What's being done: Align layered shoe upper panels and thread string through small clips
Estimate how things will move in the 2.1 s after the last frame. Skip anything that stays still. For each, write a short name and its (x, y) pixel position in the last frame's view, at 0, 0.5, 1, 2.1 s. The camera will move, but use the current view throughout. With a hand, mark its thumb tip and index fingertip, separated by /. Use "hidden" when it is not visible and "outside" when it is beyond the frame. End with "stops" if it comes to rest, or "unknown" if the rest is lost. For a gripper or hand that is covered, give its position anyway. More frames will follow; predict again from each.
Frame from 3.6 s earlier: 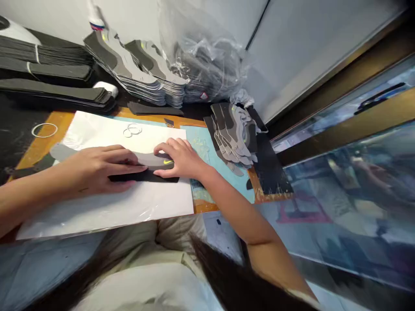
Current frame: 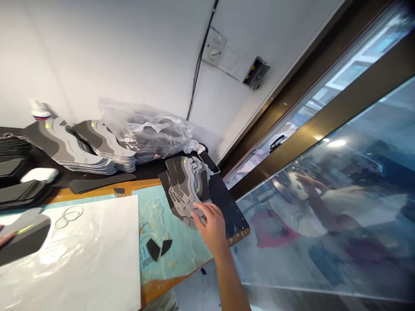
stack of grey wavy shoe panels: (188, 186) (188, 186) (188, 186) (118, 227)
right hand: (192, 212)/(191, 204) (189, 195)/(189, 189) (173, 211)/(168, 201) (190, 190)/(188, 181)

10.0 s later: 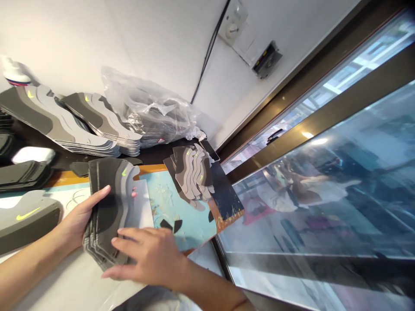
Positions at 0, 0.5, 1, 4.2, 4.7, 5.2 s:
grey wavy shoe panel: hidden (191, 168) (158, 162) hidden hidden hidden
grey wavy shoe panel: hidden hidden hidden hidden (201, 165) (214, 162)
right hand: (108, 264)/(116, 240) (184, 183)/(184, 176) (173, 191)/(170, 184) (97, 266)/(106, 222) (201, 182)/(207, 173) (224, 178)/(223, 171)

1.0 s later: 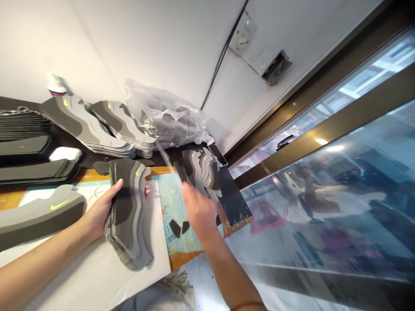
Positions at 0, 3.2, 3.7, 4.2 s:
grey wavy shoe panel: hidden hidden (209, 169) (221, 166)
right hand: (182, 192)/(179, 186) (113, 257)/(121, 217) (208, 186)/(214, 176) (231, 182)/(230, 175)

